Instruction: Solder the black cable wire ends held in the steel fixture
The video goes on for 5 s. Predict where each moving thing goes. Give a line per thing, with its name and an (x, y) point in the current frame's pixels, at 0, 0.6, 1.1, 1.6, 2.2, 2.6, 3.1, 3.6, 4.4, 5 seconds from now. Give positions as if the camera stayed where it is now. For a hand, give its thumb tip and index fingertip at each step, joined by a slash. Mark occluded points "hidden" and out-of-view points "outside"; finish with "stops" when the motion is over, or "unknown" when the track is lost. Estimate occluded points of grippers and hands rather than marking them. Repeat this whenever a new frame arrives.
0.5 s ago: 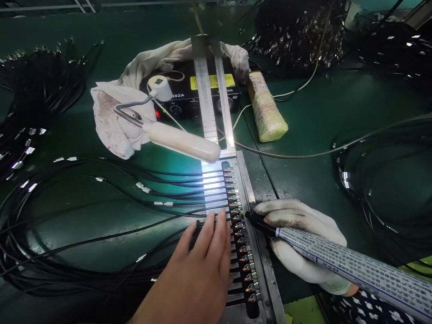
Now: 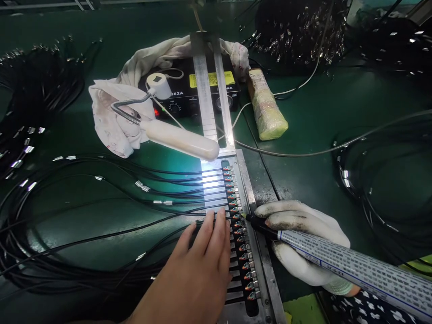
pen-shaped tool with printed barrel and black tip: (341, 260) (339, 257) (336, 253) (353, 267) (344, 270) (344, 272) (343, 271) (341, 268) (346, 269) (353, 288)
left hand: (229, 266)/(231, 227) (229, 267)/(233, 228) (228, 268)/(232, 230) (227, 273)/(230, 231) (228, 285)/(235, 246) (227, 285)/(234, 246) (227, 286)/(234, 246) (229, 284)/(235, 244) (228, 283)/(234, 245) (232, 295)/(236, 253)
right hand: (274, 242)/(268, 227) (271, 240)/(268, 223) (271, 237)/(267, 222) (289, 249)/(287, 231) (274, 250)/(270, 232) (274, 253)/(270, 233) (275, 253)/(271, 234) (275, 252)/(272, 234) (276, 251)/(275, 232) (278, 263)/(275, 244)

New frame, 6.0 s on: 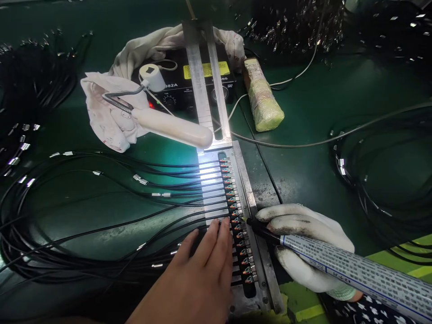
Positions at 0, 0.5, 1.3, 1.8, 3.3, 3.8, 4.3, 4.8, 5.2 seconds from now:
pen-shaped tool with printed barrel and black tip: (341, 264) (340, 262) (338, 258) (338, 257) (348, 283) (349, 282) (345, 276) (345, 275) (360, 301)
left hand: (231, 276)/(236, 242) (231, 276)/(236, 242) (228, 277)/(236, 243) (229, 279)/(236, 243) (231, 289)/(237, 249) (230, 289)/(235, 250) (230, 288)/(235, 250) (230, 287)/(237, 250) (238, 311)/(236, 260)
right hand: (275, 251)/(270, 230) (275, 249)/(271, 232) (275, 247)/(272, 229) (272, 243)/(269, 226) (278, 263)/(272, 242) (279, 265)/(273, 241) (279, 258)/(272, 239) (276, 256)/(271, 236) (298, 280)/(296, 259)

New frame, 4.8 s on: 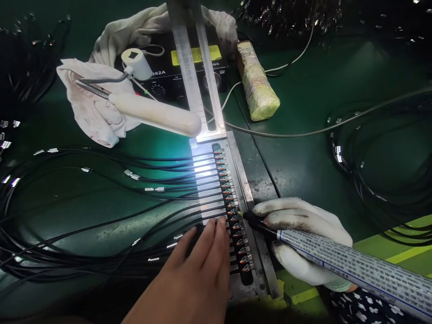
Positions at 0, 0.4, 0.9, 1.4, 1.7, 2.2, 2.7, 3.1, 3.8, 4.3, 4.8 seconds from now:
pen-shaped tool with printed barrel and black tip: (339, 259) (353, 284) (352, 284) (353, 285) (354, 286) (353, 285) (350, 279) (374, 305) (358, 302) (356, 303) (353, 301)
left hand: (226, 276)/(233, 241) (235, 299)/(233, 250) (235, 290)/(231, 248) (230, 285)/(232, 246) (233, 286)/(234, 248) (232, 285)/(233, 248) (232, 291)/(236, 252) (234, 292)/(235, 250) stops
right hand: (271, 245)/(266, 226) (293, 267)/(291, 247) (273, 260)/(270, 240) (279, 260)/(271, 241) (277, 261)/(270, 242) (278, 258)/(271, 241) (274, 255)/(268, 236) (305, 278)/(300, 259) (280, 273)/(273, 254) (282, 275)/(275, 257) (283, 273)/(275, 257)

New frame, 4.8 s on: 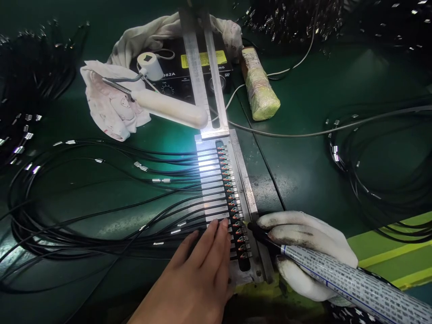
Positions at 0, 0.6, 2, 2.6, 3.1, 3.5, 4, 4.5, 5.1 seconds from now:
pen-shaped tool with printed barrel and black tip: (339, 277) (338, 273) (343, 288) (345, 289) (343, 287) (352, 295) outside (357, 320) (357, 322)
left hand: (235, 277)/(232, 239) (235, 280)/(232, 241) (232, 283)/(232, 246) (233, 286)/(233, 249) (234, 279)/(231, 245) (232, 296)/(233, 256) (230, 302)/(232, 259) (229, 306)/(235, 266) (234, 308)/(236, 264)
right hand: (277, 257)/(271, 241) (275, 257)/(271, 236) (283, 260)/(274, 249) (284, 259)/(273, 251) (281, 261)/(272, 246) (277, 267)/(271, 246) (308, 290)/(305, 279) (283, 275)/(275, 264) (287, 277)/(278, 269)

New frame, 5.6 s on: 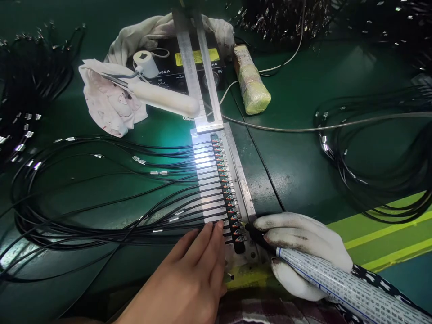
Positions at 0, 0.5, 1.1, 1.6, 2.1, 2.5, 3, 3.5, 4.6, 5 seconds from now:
pen-shaped tool with printed barrel and black tip: (335, 281) (332, 276) (346, 304) (339, 294) (341, 297) (341, 298) (336, 291) (349, 305) (351, 317) (353, 318)
left hand: (229, 283)/(228, 247) (228, 277)/(228, 244) (230, 290)/(234, 252) (232, 284)/(231, 250) (233, 283)/(232, 249) (232, 286)/(233, 250) (231, 284)/(232, 249) (231, 292)/(231, 254) (235, 297)/(232, 257) (234, 296)/(233, 257)
right hand: (276, 254)/(267, 244) (274, 248)/(264, 239) (286, 267)/(279, 260) (276, 260)/(268, 250) (281, 265)/(272, 257) (280, 261)/(271, 256) (279, 259)/(270, 251) (284, 267)/(279, 258) (283, 276)/(276, 269) (283, 276)/(275, 268)

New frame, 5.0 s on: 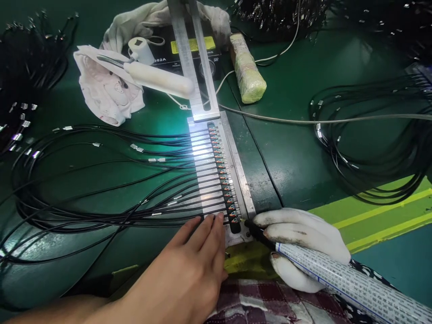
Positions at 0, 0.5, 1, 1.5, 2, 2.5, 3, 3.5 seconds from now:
pen-shaped tool with printed barrel and black tip: (335, 274) (332, 272) (330, 268) (341, 287) (335, 281) (336, 286) (336, 284) (335, 280)
left hand: (230, 269)/(229, 237) (228, 269)/(227, 237) (227, 267)/(228, 236) (230, 277)/(232, 245) stops
right hand: (274, 246)/(266, 238) (273, 247)/(267, 238) (269, 247)/(264, 235) (285, 258)/(278, 251) (274, 254)/(268, 243) (276, 260)/(271, 251) (275, 259)/(269, 248) (276, 255)/(267, 243)

